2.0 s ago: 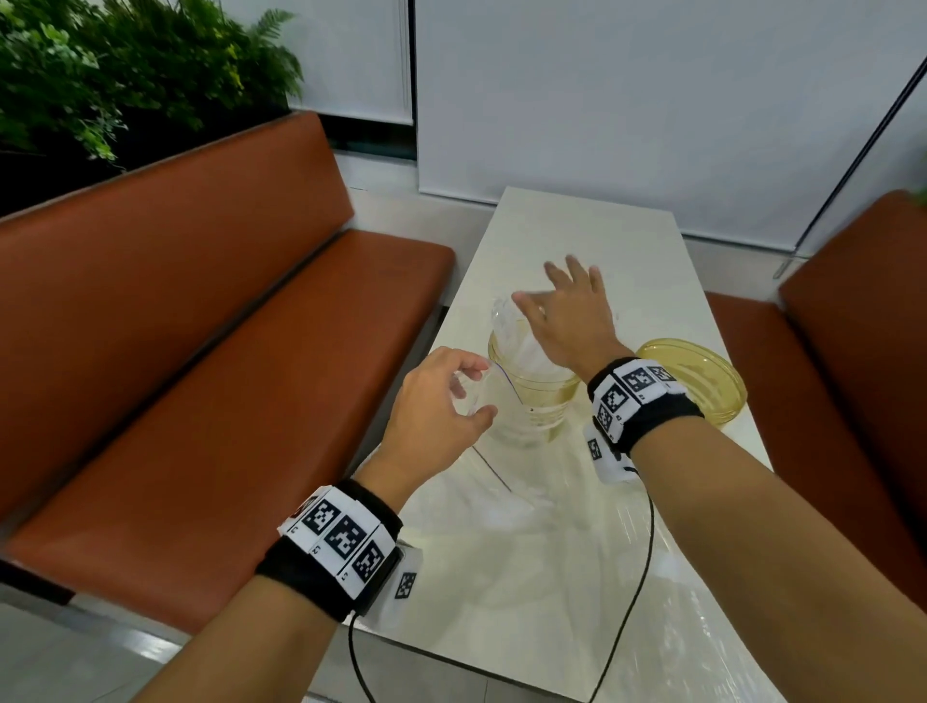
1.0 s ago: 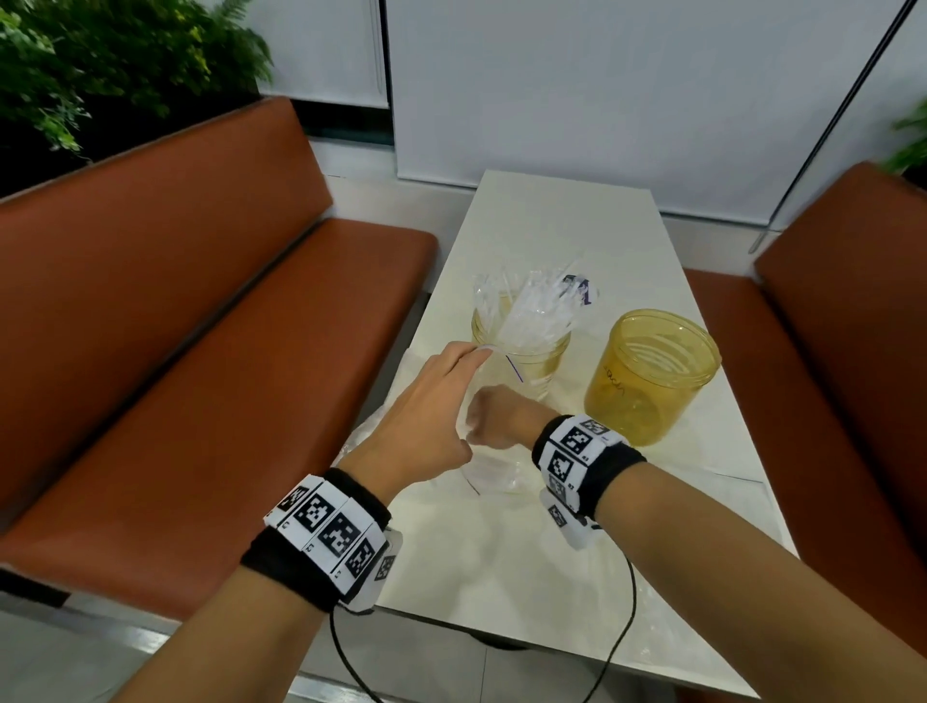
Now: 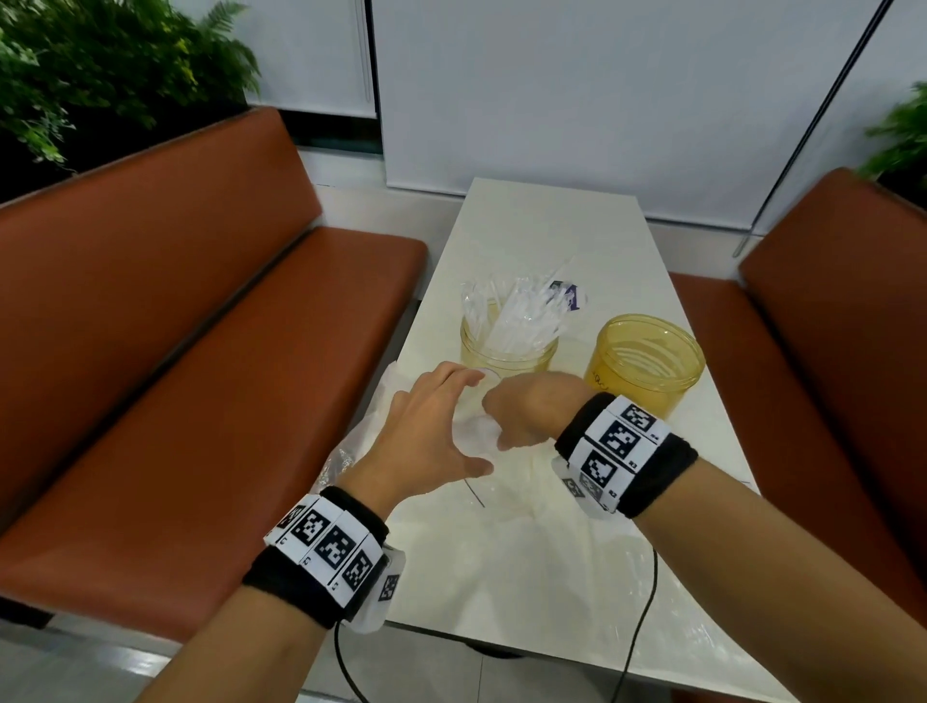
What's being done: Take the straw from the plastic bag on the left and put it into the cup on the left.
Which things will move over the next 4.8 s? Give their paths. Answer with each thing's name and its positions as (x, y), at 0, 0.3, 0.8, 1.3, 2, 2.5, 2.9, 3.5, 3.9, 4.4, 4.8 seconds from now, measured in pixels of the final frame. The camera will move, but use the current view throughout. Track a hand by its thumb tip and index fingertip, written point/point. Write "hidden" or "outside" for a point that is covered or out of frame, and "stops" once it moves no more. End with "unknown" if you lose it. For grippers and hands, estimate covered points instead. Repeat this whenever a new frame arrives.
clear zip bag: (442, 457) (430, 451) (437, 456) (446, 462) (446, 464) (440, 451) (454, 449) (470, 446) (452, 460) (456, 472) (420, 460)
bunch of white wrapped straws: (478, 428) (498, 401) (473, 362) (466, 303) (521, 207) (511, 289) (510, 325) hidden hidden hidden hidden
left hand: (498, 471)/(486, 379) (509, 456)/(472, 370) (487, 383)/(458, 404) (471, 375)/(466, 386) (463, 382)/(445, 355) (452, 371)/(441, 349) (467, 369)/(456, 349) (435, 413)/(472, 334) (434, 446)/(491, 364) (437, 447)/(501, 377) (471, 470)/(481, 388)
right hand: (499, 438)/(505, 423) (544, 399)/(555, 388) (484, 370)/(471, 296) (412, 304)/(428, 311) (488, 165)/(494, 202) (471, 265)/(521, 270) (498, 252)/(500, 260) (501, 286)/(522, 321) (448, 467)/(461, 448) (456, 464)/(460, 462) (508, 444)/(491, 431)

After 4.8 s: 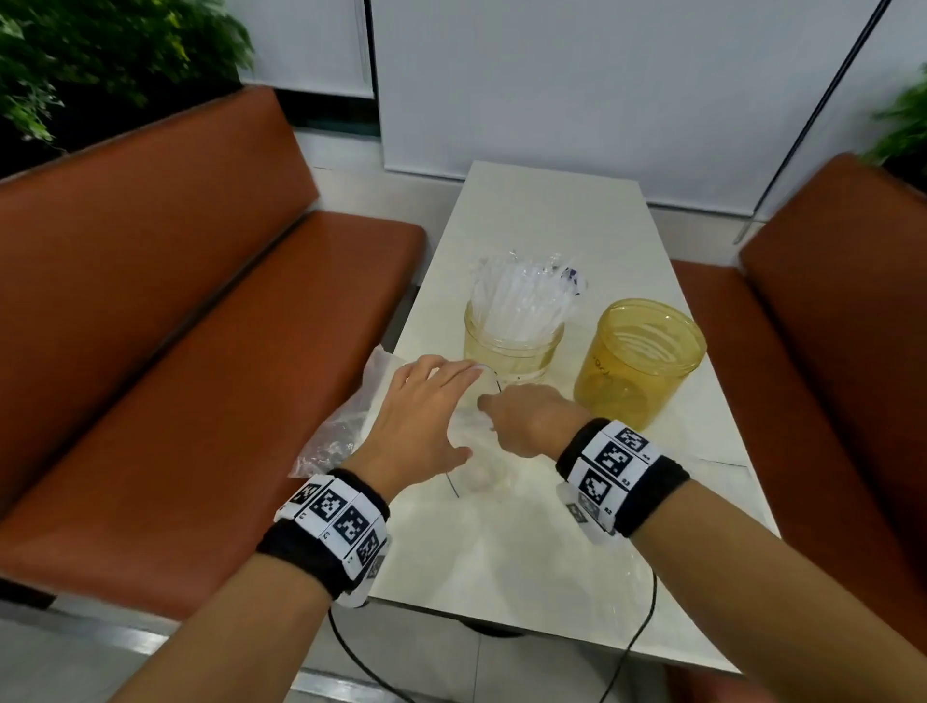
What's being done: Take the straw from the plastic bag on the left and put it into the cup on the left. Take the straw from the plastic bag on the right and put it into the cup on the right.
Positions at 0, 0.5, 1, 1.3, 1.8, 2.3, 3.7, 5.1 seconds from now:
clear zip bag: (420, 442) (424, 440) (440, 444) (444, 453) (443, 449) (449, 445) (462, 438) (435, 475)
clear zip bag: (702, 515) (702, 515) (702, 515) (702, 515) (702, 515) (702, 515) (702, 515) (672, 549)
bunch of white wrapped straws: hidden (469, 355) (463, 319) (501, 210) (540, 252) (527, 289) hidden hidden
left hand: (471, 453)/(481, 371) (475, 372)/(453, 400) (466, 372)/(460, 389) (487, 390)/(468, 384) (466, 376)/(455, 375) (470, 372)/(465, 372) (438, 407)/(483, 358) (540, 462)/(544, 450)
right hand: (508, 427)/(491, 414) (439, 274)/(484, 281) (411, 266)/(429, 289) (486, 89)/(507, 147) (537, 155)/(534, 207) (527, 199)/(528, 198) (509, 270)/(517, 246) (776, 496)/(796, 504)

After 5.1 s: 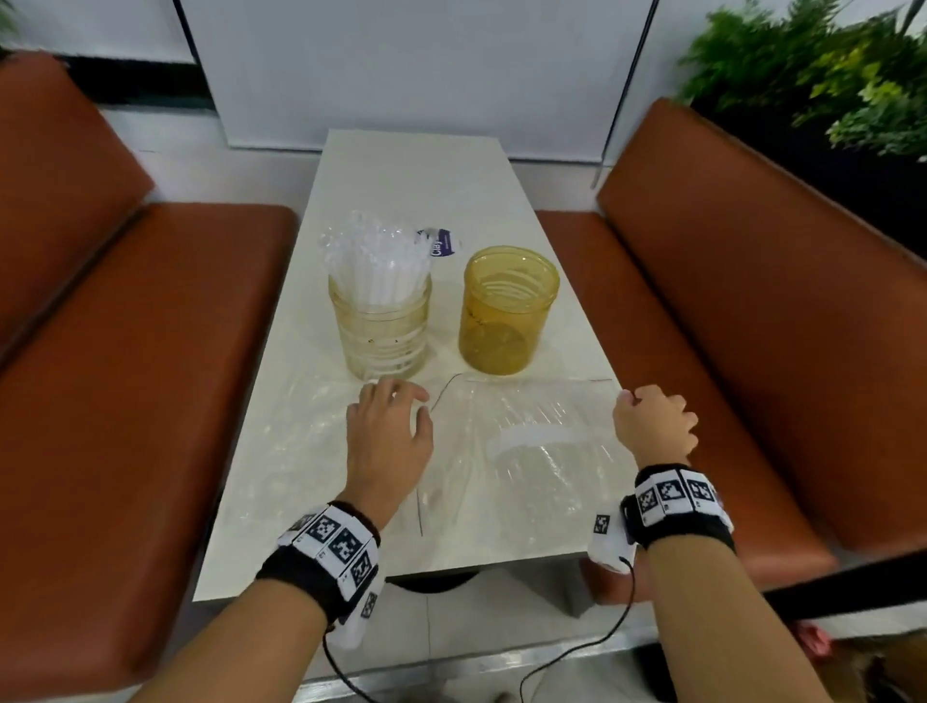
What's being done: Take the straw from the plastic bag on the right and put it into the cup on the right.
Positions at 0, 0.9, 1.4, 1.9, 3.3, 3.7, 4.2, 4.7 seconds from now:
clear zip bag: (533, 457) (594, 371) (508, 400) (512, 398) (506, 385) (498, 375) (507, 348) (523, 360)
left hand: (423, 414)/(425, 402) (538, 387)/(505, 302) (445, 423)/(422, 364) (482, 309)/(488, 314) (512, 316)/(515, 336) (500, 314)/(490, 334) (446, 268)/(463, 291) (435, 290)/(463, 270)
right hand: (625, 394)/(643, 397) (672, 371)/(670, 393) (576, 389)/(580, 384) (579, 388)/(597, 350) (530, 311)/(525, 329) (523, 306)/(524, 329) (590, 272)/(578, 289) (611, 300)/(603, 300)

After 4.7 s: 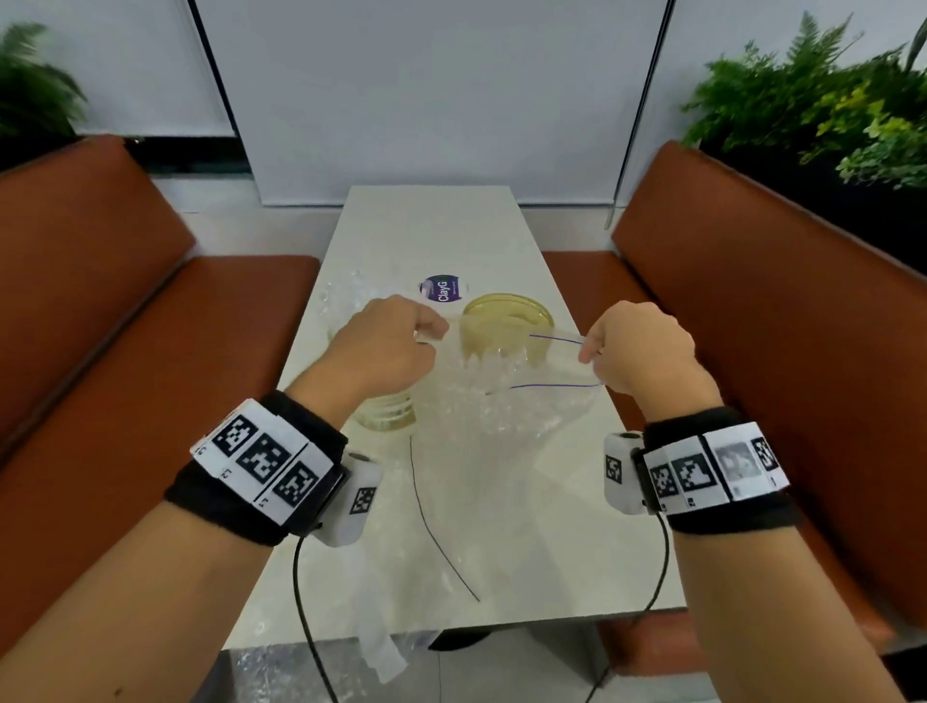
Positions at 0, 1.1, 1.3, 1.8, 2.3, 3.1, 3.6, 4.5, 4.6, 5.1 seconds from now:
clear zip bag: (507, 413) (472, 429) (478, 424) (479, 420) (483, 402) (475, 405) (462, 426) (454, 419) stops
bunch of clear wrapped straws: hidden (428, 363) (418, 344) (433, 318) (528, 159) (474, 313) stops
bunch of clear wrapped straws: hidden hidden hidden hidden hidden hidden hidden (412, 343) (406, 340) (406, 322)
left hand: (418, 345)/(448, 324) (471, 380)/(440, 356) (458, 350)/(441, 331) (462, 355)/(445, 343) (439, 363)/(423, 338) (415, 358)/(415, 336) (413, 362)/(412, 331) (459, 364)/(432, 337) (448, 355)/(433, 342) (442, 367)/(423, 354)
right hand: (600, 351)/(594, 350) (438, 327)/(416, 332) (400, 305)/(395, 280) (400, 282)/(436, 295) (532, 85)/(549, 129) (492, 259)/(520, 248) (444, 388)/(480, 387) (392, 315)/(380, 290) (352, 304)/(375, 244) (381, 311)/(421, 315)

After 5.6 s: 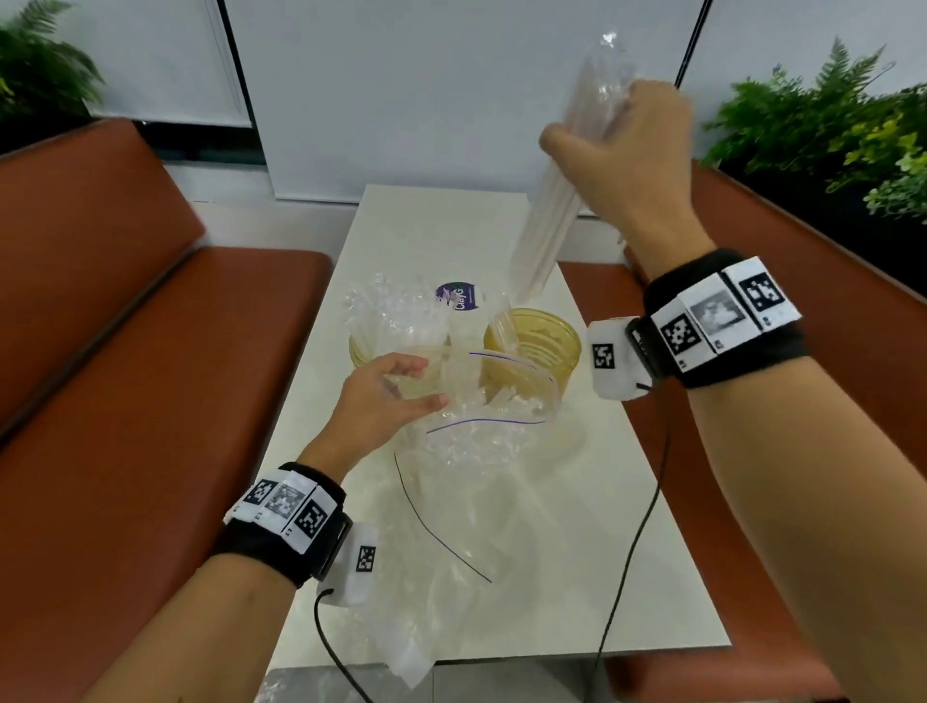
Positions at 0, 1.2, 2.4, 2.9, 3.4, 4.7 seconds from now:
clear zip bag: (487, 432) (474, 443) (472, 447) (464, 442) (476, 426) (481, 423)
bunch of clear wrapped straws: hidden hidden (412, 356) (402, 349) (452, 254) (527, 332)
left hand: (449, 395)/(430, 361) (410, 385)/(430, 352) (446, 368)/(433, 366) (421, 381)/(427, 341) (458, 381)/(430, 350) (427, 370)/(436, 345)
right hand: (552, 125)/(600, 148) (422, 403)/(475, 390) (367, 337)/(395, 286) (380, 342)/(402, 338) (448, 179)/(475, 203) (522, 247)/(533, 260)

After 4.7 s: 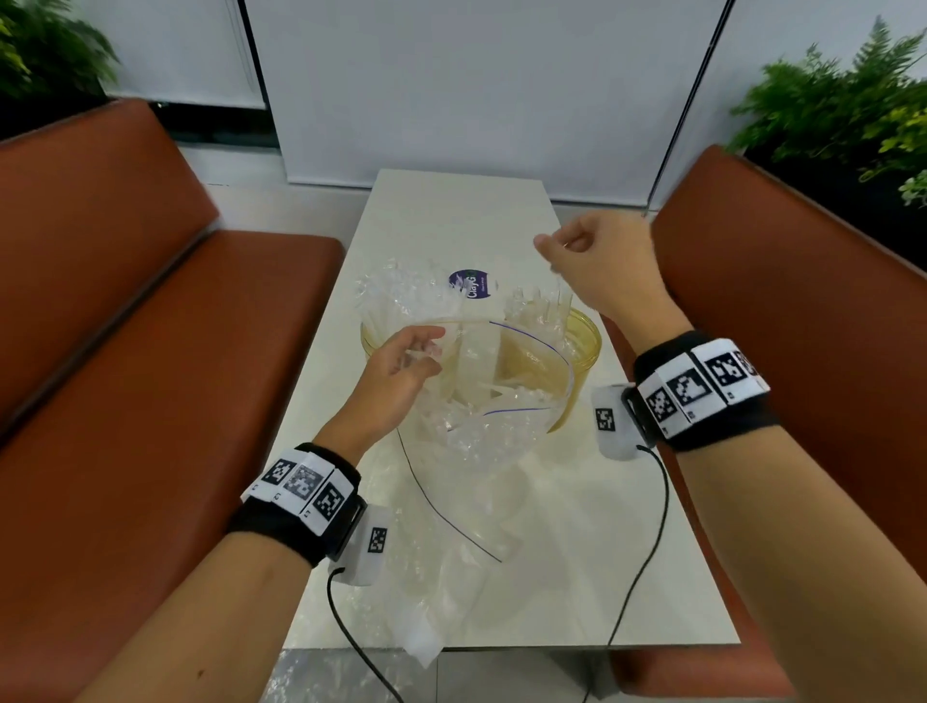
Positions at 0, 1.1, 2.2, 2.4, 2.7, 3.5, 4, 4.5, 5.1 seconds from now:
clear zip bag: (492, 413) (488, 433) (499, 416) (492, 414) (487, 415) (495, 430) (491, 427) (487, 430) (493, 435)
bunch of clear wrapped straws: hidden hidden (516, 201) (608, 196) (576, 311) stops
left hand: (439, 359)/(449, 334) (477, 389)/(460, 337) (472, 375)/(459, 352) (458, 368)/(449, 348) (448, 361)/(443, 343) (454, 360)/(454, 337) (443, 380)/(442, 332) (450, 397)/(456, 347) (474, 360)/(448, 356)
right hand: (540, 233)/(550, 247) (517, 369)/(517, 380) (525, 120)/(557, 154) (623, 114)/(638, 144) (560, 272)/(592, 285) (455, 341)/(502, 350) (446, 429)/(504, 419) (502, 400)/(495, 396) (465, 325)/(449, 311)

